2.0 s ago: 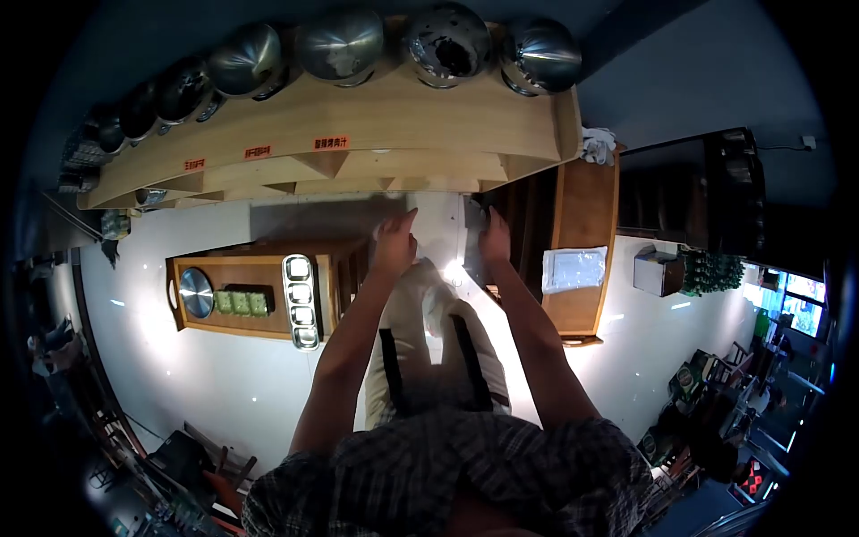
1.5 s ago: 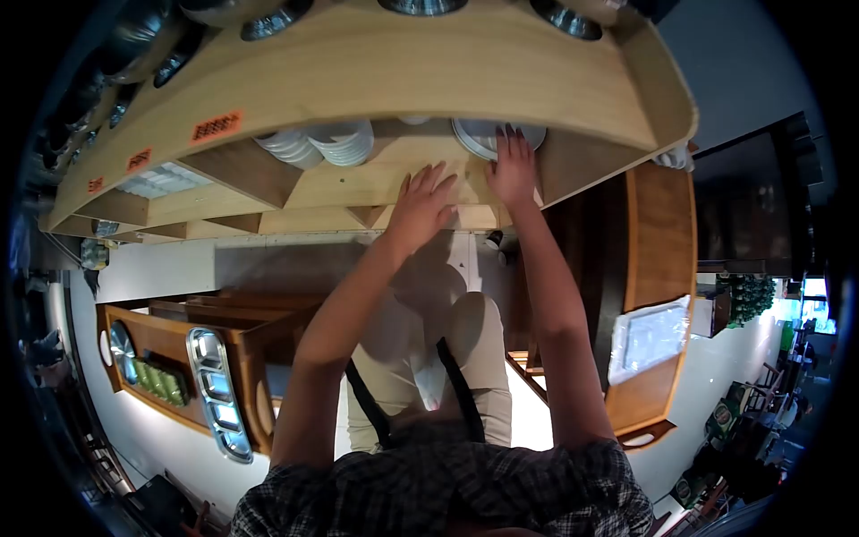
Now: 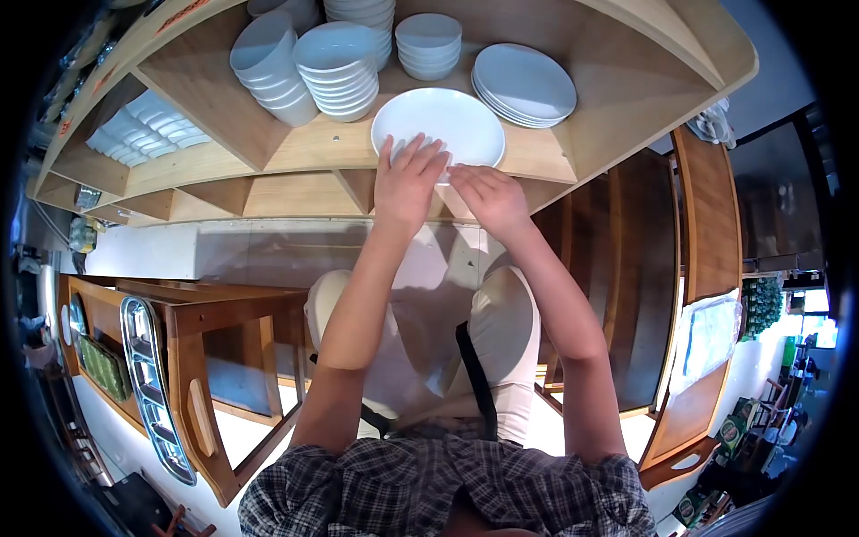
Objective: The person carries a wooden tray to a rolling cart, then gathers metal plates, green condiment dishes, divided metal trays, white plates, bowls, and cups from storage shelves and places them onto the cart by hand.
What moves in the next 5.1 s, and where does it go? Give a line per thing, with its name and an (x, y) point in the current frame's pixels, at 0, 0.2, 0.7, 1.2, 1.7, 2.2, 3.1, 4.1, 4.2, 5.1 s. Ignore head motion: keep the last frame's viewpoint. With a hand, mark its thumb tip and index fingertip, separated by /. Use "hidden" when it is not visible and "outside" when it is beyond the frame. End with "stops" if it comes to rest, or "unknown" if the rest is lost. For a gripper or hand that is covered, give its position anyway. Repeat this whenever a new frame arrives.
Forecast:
white round plate: (438, 133) (442, 139) (433, 145) (437, 151) (441, 146) (442, 145) (438, 145) outside outside outside
white round plate: (525, 81) (525, 81) (524, 83) (472, 103) (442, 135) (443, 138) (434, 140) hidden hidden outside
left hand: (428, 176)/(445, 154) (429, 180)/(446, 163) (411, 176)/(431, 146) (418, 178)/(434, 133) (426, 181)/(446, 136) (430, 182)/(443, 156) (405, 179)/(397, 142) (150, 524)/(118, 469) unknown
right hand: (467, 194)/(457, 179) (466, 190)/(465, 173) (527, 123)/(525, 114) (498, 155)/(494, 142) (475, 181)/(467, 170) (477, 189)/(467, 177) (489, 144)/(499, 127) outside/(544, 486) outside outside

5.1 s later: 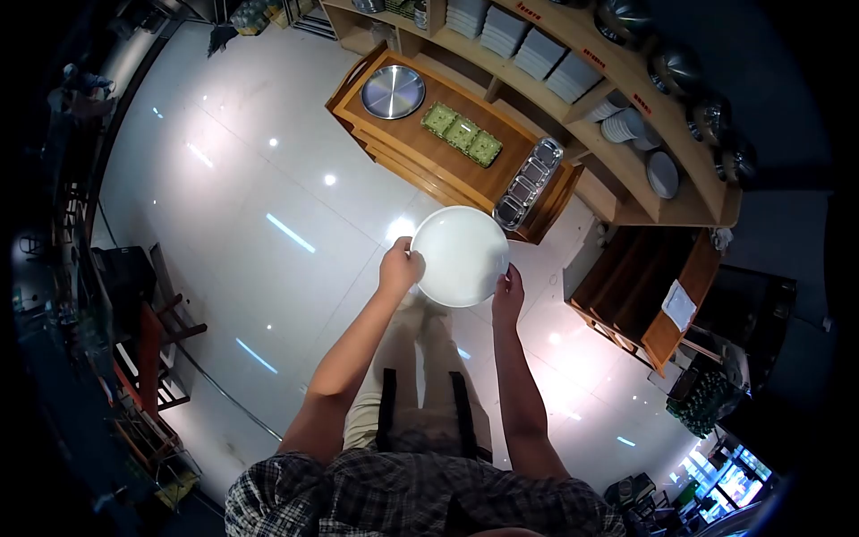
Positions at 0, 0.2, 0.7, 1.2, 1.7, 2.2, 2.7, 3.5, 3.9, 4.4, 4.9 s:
white round plate: (459, 258) (447, 255) (451, 218) (492, 193) (491, 188) (476, 200) stops
white round plate: (459, 255) (447, 252) (451, 216) (493, 191) (492, 186) (477, 198) stops
left hand: (414, 252)/(410, 241) (406, 247)/(403, 238) (415, 208)/(417, 200) (458, 185)/(460, 175) (463, 186)/(466, 171) (454, 205)/(459, 204) (470, 263)/(479, 265) (550, 318)/(563, 306) (608, 237)/(624, 223) (637, 189)/(649, 168) (621, 154)/(626, 134)
right hand: (499, 275)/(506, 262) (479, 271)/(492, 257) (471, 232)/(480, 224) (505, 216)/(507, 210) (497, 211)/(506, 205) (469, 234)/(474, 226) (480, 321)/(480, 316) (582, 380)/(584, 377) (633, 293)/(630, 295) (652, 229)/(668, 207) (637, 176)/(650, 166)

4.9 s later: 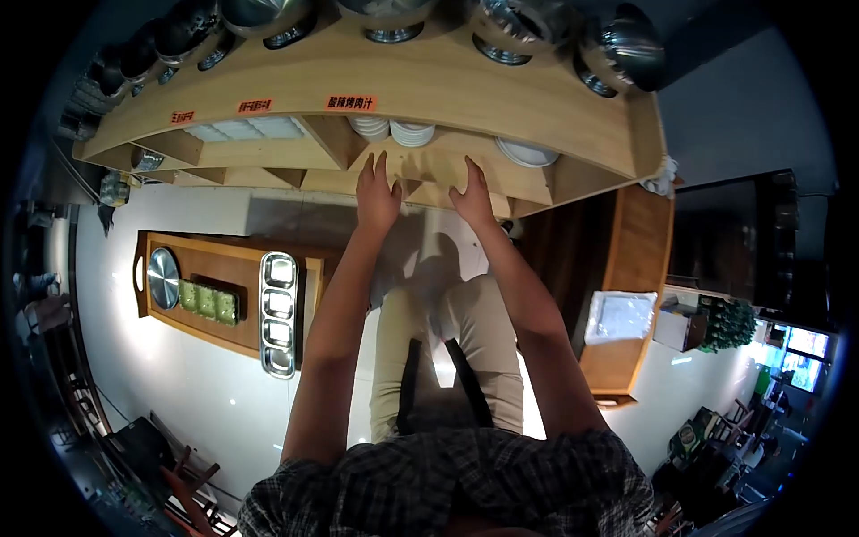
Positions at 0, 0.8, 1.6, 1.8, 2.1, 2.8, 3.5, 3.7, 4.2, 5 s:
shallow white bowl: (412, 129) (416, 118) (393, 164) (398, 172) (405, 176) (428, 184) (430, 177) (430, 177) (447, 177) (333, 403)
shallow white bowl: hidden hidden (412, 118) (412, 116) (420, 112) (435, 166) (430, 168) (430, 169) (446, 174) (330, 401)
left hand: (395, 184)/(382, 152) (420, 138)/(415, 129) (399, 176)/(394, 173) (402, 185)/(398, 181) (408, 189)/(403, 185) (433, 189)/(413, 162) (430, 192)/(428, 181) (428, 192)/(429, 181) (445, 205)/(443, 199) (354, 423)/(356, 410)
right hand: (451, 189)/(468, 157) (429, 145)/(434, 117) (425, 144)/(422, 130) (425, 137)/(421, 129) (432, 135)/(426, 127) (445, 185)/(443, 179) (438, 189)/(437, 181) (440, 188)/(438, 184) (456, 199)/(454, 196) (372, 416)/(366, 410)

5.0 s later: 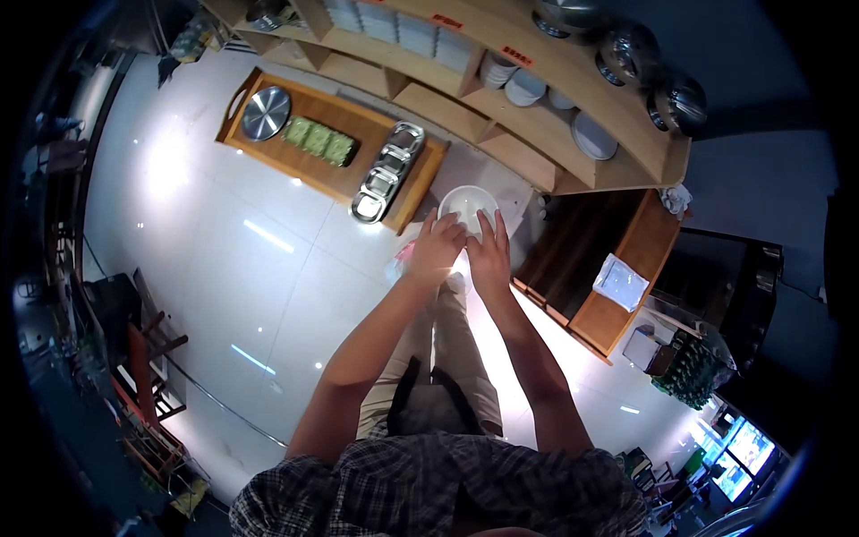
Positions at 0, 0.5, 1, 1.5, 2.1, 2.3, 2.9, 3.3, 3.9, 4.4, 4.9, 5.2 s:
white round plate: (379, 191) (379, 191) (379, 191) (379, 191) (379, 191) (379, 191) (383, 179) (353, 205) (393, 303) (540, 222) (577, 152) (594, 147)
shallow white bowl: (468, 213) (300, 276) (262, 266) (284, 205) (306, 174) (310, 170) (311, 171) hidden hidden hidden hidden hidden
shallow white bowl: (468, 211) (300, 273) (262, 263) (284, 204) (307, 168) (311, 165) (311, 167) hidden hidden hidden hidden hidden
left hand: (457, 247)/(462, 238) (301, 297)/(309, 289) (269, 284)/(261, 257) (287, 219)/(285, 203) (305, 192)/(304, 178) (313, 189)/(313, 175) (326, 201)/(331, 195) (315, 223)/(320, 212) (354, 320)/(370, 315) (456, 217)/(485, 193) (504, 143)/(519, 119) (510, 120)/(517, 100)
right hand: (471, 247)/(470, 239) (321, 297)/(322, 294) (286, 285)/(285, 282) (299, 221)/(297, 217) (314, 178)/(319, 173) (318, 175)/(323, 167) (353, 205)/(352, 203) (340, 232)/(339, 228) (367, 353)/(368, 342) (521, 259)/(522, 239) (571, 176)/(569, 162) (587, 152)/(587, 142)

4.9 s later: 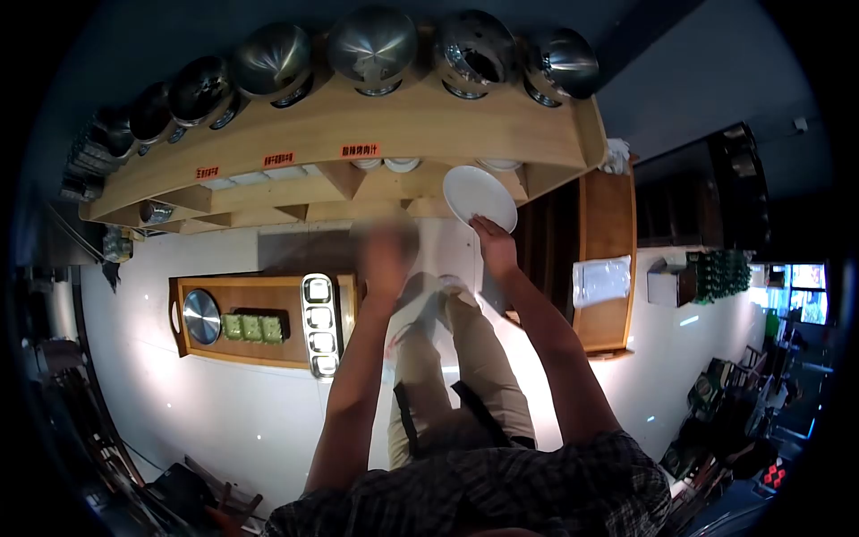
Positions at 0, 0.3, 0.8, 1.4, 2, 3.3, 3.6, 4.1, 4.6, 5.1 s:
white round plate: (479, 200) (499, 170) (491, 154) (495, 148) stops
tall white cup: (362, 149) (362, 149) (362, 149) (362, 149) (363, 144) (381, 229) (382, 233) (383, 228) (415, 247) (433, 354)
tall white cup: hidden hidden hidden hidden hidden (363, 154) (361, 146) (382, 165) (424, 212) (492, 352)
left hand: (397, 254)/(395, 222) (399, 208)/(393, 185) (400, 180)/(397, 167) (383, 178)/(376, 166) (372, 154)/(368, 149) (394, 241)/(394, 235) (394, 247)/(394, 240) (396, 241)/(396, 235) (428, 262)/(426, 260) (440, 386)/(441, 379)
right hand: (484, 235)/(476, 221) (494, 182)/(489, 171) (486, 173)/(484, 165) (491, 169)/(487, 158) (435, 203)/(431, 193) (376, 168)/(369, 160) (369, 159)/(367, 157) (388, 179)/(385, 175) (431, 237)/(428, 234) (486, 380)/(486, 376)

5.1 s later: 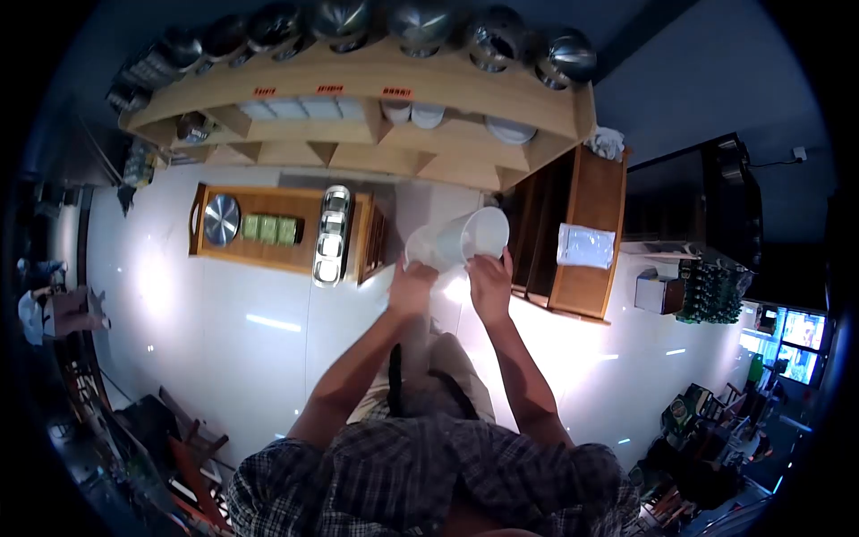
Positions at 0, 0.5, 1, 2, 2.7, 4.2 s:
tall white cup: (428, 250) (299, 353) (204, 355) (248, 290) (233, 265) (252, 285)
tall white cup: (478, 235) (390, 344) (273, 357) (290, 297) (273, 290) (261, 285)
left hand: (429, 285)/(431, 280) (321, 368)/(319, 364) (223, 370)/(222, 366) (254, 306)/(253, 303) (244, 271)/(240, 268) (274, 291)/(254, 280)
right hand: (470, 270)/(471, 264) (394, 364)/(392, 359) (283, 378)/(284, 375) (290, 315)/(288, 311) (281, 301)/(277, 298) (265, 295)/(266, 289)

